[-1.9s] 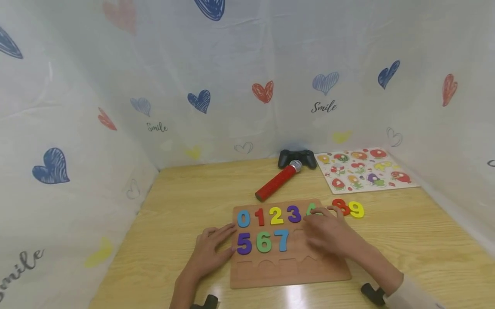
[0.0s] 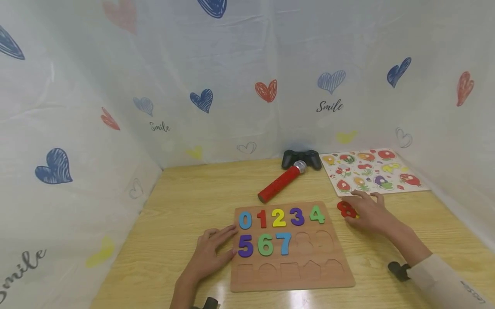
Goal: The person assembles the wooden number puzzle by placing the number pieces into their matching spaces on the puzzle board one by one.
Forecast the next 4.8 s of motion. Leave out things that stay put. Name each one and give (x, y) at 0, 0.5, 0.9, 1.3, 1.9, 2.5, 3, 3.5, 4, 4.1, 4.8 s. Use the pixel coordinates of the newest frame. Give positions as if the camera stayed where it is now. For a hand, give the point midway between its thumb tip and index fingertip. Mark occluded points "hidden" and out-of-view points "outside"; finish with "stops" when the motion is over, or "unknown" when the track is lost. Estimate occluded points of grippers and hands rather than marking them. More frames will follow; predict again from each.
red number 8 puzzle piece: (346, 209) (346, 211) (343, 215) (342, 220) (335, 225) (329, 230) (321, 234) (314, 239) (307, 241) stops
right hand: (343, 212) (342, 214) (341, 219) (339, 225) (332, 231) (325, 235) (317, 239) (309, 243) (302, 246) stops

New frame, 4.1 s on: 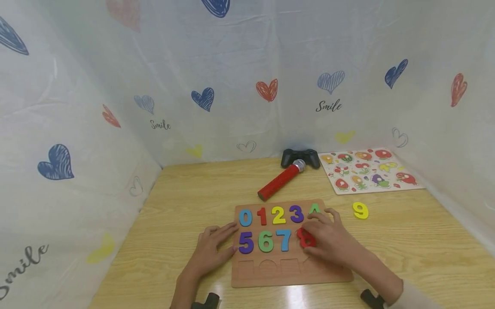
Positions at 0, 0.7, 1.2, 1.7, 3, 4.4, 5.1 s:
yellow number 9 puzzle piece: (360, 210) (360, 210) (360, 210) (360, 210) (361, 210) (357, 214) (352, 217)
right hand: (301, 243) (300, 244) (313, 233) (330, 224) (356, 213) (354, 218) (349, 220)

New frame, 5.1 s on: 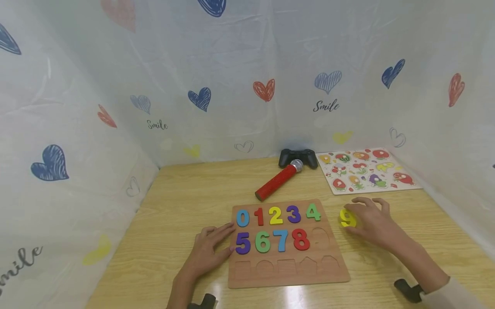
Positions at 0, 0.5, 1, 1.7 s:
yellow number 9 puzzle piece: (348, 218) (346, 221) (341, 224) (334, 230)
right hand: (346, 221) (344, 224) (338, 228) (331, 235)

